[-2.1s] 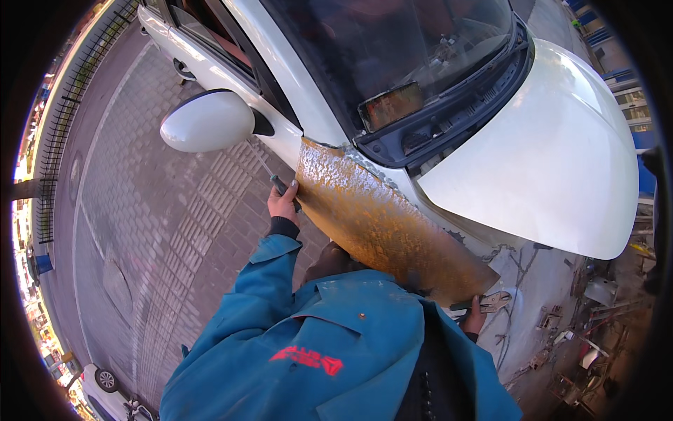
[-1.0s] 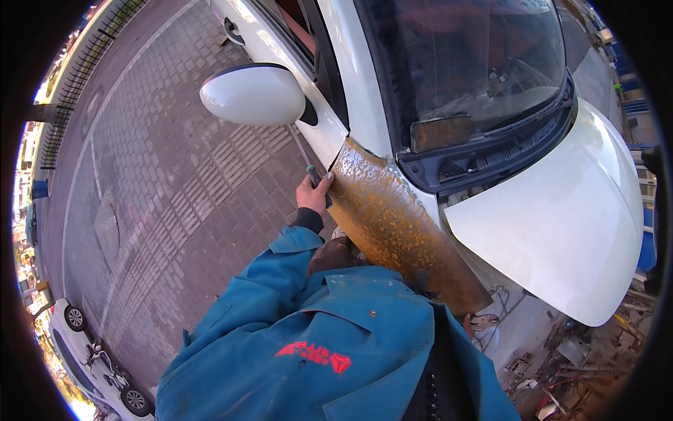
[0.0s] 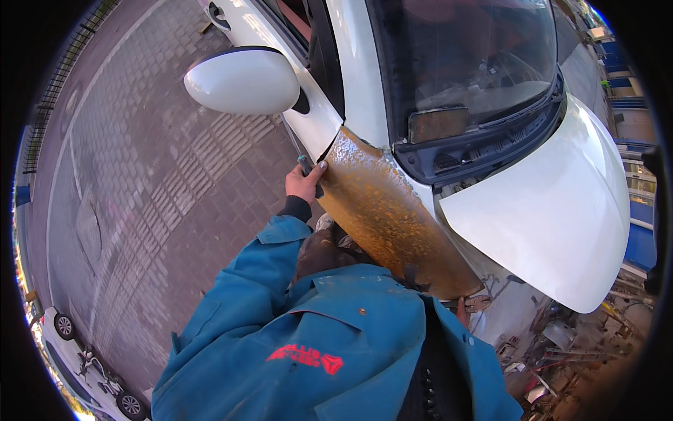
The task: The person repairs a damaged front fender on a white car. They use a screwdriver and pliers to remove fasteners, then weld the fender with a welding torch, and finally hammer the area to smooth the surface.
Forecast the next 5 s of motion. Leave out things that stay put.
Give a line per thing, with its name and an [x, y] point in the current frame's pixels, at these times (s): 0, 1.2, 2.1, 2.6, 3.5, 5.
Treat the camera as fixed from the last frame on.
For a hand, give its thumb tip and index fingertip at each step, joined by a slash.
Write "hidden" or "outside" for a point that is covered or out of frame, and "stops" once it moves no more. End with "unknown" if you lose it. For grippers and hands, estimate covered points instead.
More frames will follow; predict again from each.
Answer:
screwdriver with gray and teal handle: [302, 157] [307, 164] [295, 162] [294, 158] [295, 161] [316, 160]
locking pliers with green grips: [471, 303] [372, 230] [471, 314] [469, 304] [477, 303] [324, 200]
left hand: [323, 163]/[318, 170] [331, 171]/[325, 178] [319, 166]/[315, 171] [317, 162]/[313, 167] [319, 167]/[315, 172] [337, 163]/[332, 171]
right hand: [460, 299]/[461, 295] [357, 242]/[369, 238] [469, 304]/[471, 304] [471, 294]/[464, 296] [472, 295]/[469, 298] [327, 227]/[343, 193]

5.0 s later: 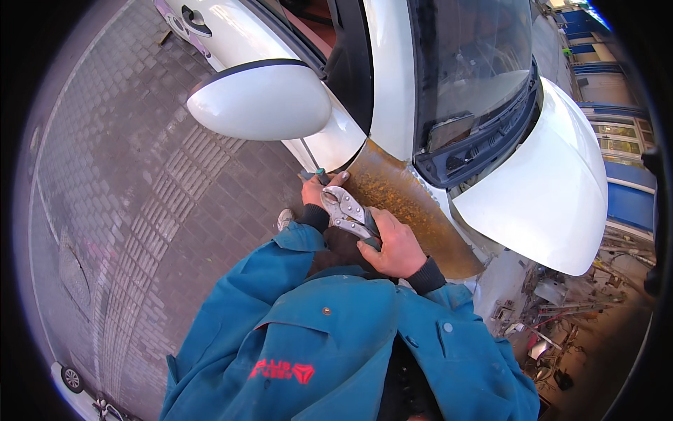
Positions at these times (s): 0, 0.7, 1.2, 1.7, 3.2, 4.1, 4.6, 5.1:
screwdriver with gray and teal handle: [320, 171] [320, 172] [318, 205] [331, 200] [336, 182] [336, 178] [329, 181] [323, 182]
locking pliers with green grips: [352, 217] [393, 182] [392, 183] [391, 182] [387, 181] [399, 186] [402, 179] [402, 180]
rusty curved sheet metal panel: [408, 206] [398, 210] [394, 210] [394, 210] [395, 211] [393, 213] [391, 211] [389, 208]
left hand: [344, 172]/[336, 179] [344, 176]/[338, 180] [329, 216]/[316, 215] [330, 216]/[326, 207] [340, 193]/[345, 190] [332, 201]/[332, 179] [316, 208]/[312, 177] [311, 216]/[308, 188]
right hand: [360, 243]/[370, 207] [389, 204]/[406, 197] [386, 206]/[405, 200] [387, 204]/[402, 196] [382, 203]/[400, 197] [394, 218]/[409, 182] [395, 206]/[405, 186] [397, 206]/[404, 186]

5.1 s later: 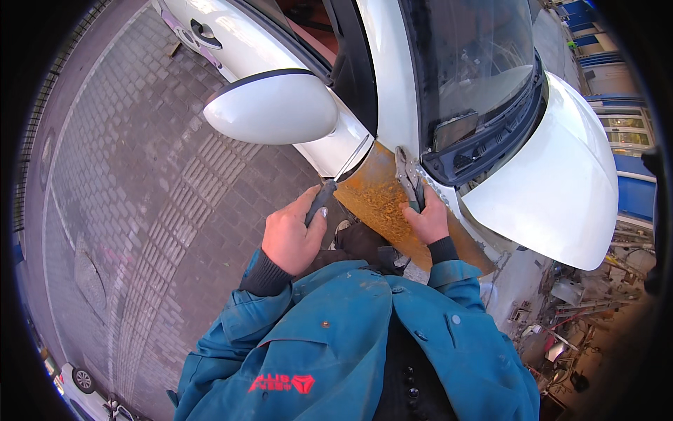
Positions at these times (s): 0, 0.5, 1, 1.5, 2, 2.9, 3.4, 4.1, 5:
screwdriver with gray and teal handle: [333, 182] [336, 183] [338, 181] [336, 164] [357, 179] [362, 189] [365, 191] stops
locking pliers with green grips: [411, 180] [412, 182] [411, 182] [410, 187] [415, 183] [354, 248] [352, 288] [345, 317] [355, 312]
rusty curved sheet metal panel: [400, 207] [402, 209] [402, 210] [399, 207] [399, 211] [420, 221] stops
left hand: [322, 214]/[319, 189] [322, 213]/[321, 191] [326, 213]/[324, 189] [312, 199]/[319, 173] [352, 213]/[346, 187] [373, 187]/[369, 168] [375, 191]/[370, 172] stops
right hand: [408, 206]/[414, 186] [404, 206]/[414, 190] [404, 206]/[414, 192] [406, 211]/[410, 190] [408, 208]/[416, 188] [356, 292]/[369, 249] [352, 300]/[365, 258] [356, 318]/[356, 279] [366, 296]/[380, 276]

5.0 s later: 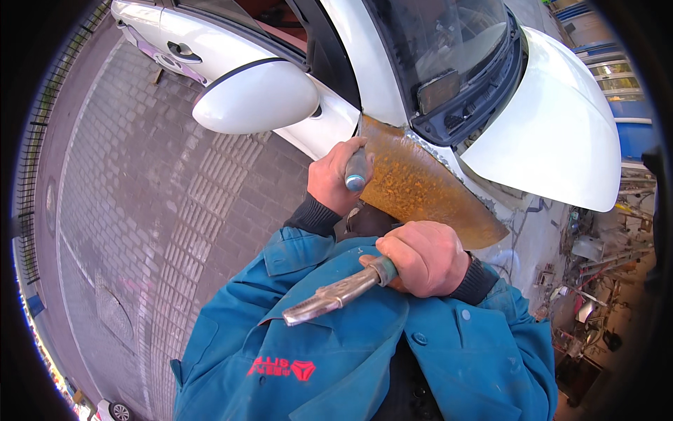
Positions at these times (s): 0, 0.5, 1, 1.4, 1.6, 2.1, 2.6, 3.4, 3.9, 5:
screwdriver with gray and teal handle: [359, 157] [358, 154] [356, 151] [355, 153] [354, 151] [349, 144] stops
locking pliers with green grips: [366, 279] [374, 207] [373, 213] [364, 232] [374, 198] [463, 192] [497, 247] [495, 235] [494, 233] [489, 232]
left hand: [370, 159]/[363, 141] [370, 156]/[362, 138] [369, 159]/[361, 141] [371, 158]/[362, 141] [367, 158]/[359, 140] [360, 167]/[341, 132] [374, 195]/[386, 164] [400, 181]/[423, 159] [414, 200]/[431, 170] unknown
right hand: [376, 261]/[384, 235] [385, 223]/[390, 201] [382, 229]/[392, 203] [373, 238]/[381, 211] [385, 218]/[395, 195] [447, 207]/[458, 202] [488, 241]/[491, 243] [488, 230]/[488, 234] [484, 229]/[485, 233] [480, 230]/[481, 233]

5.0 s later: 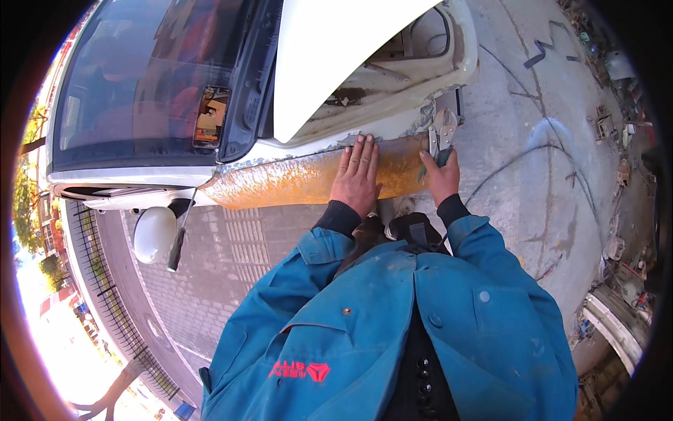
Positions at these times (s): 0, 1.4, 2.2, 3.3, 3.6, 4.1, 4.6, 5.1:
locking pliers with green grips: [441, 143] [436, 145] [433, 161] [443, 150] [446, 150] [447, 154] [447, 149] [443, 145]
rusty curved sheet metal panel: [321, 177] [331, 177] [335, 182] [321, 184] stops
right hand: [421, 152]/[434, 150] [422, 153]/[428, 149] [419, 170]/[424, 163] [430, 160]/[433, 149] [431, 159]/[435, 147] [432, 164]/[436, 150] [432, 156]/[435, 143] [429, 154]/[431, 145]

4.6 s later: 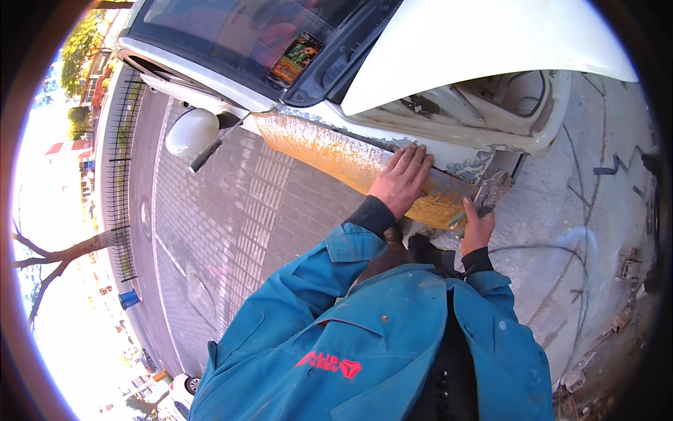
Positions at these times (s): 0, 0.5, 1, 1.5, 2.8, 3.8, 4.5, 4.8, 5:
locking pliers with green grips: [484, 200] [482, 195] [477, 193] [479, 191] [486, 237] [496, 207] stops
rusty curved sheet metal panel: [360, 165] [359, 164] [367, 164] [367, 165] [378, 168] stops
left hand: [422, 196]/[428, 157] [421, 192]/[426, 156] [416, 190]/[422, 153] stops
right hand: [467, 199]/[476, 189] [466, 195]/[472, 189] [463, 193]/[469, 188] [466, 194]/[469, 189] [481, 279]/[469, 248] [507, 242]/[506, 205] [508, 238]/[504, 202] [509, 234]/[502, 199] [510, 232]/[503, 200]

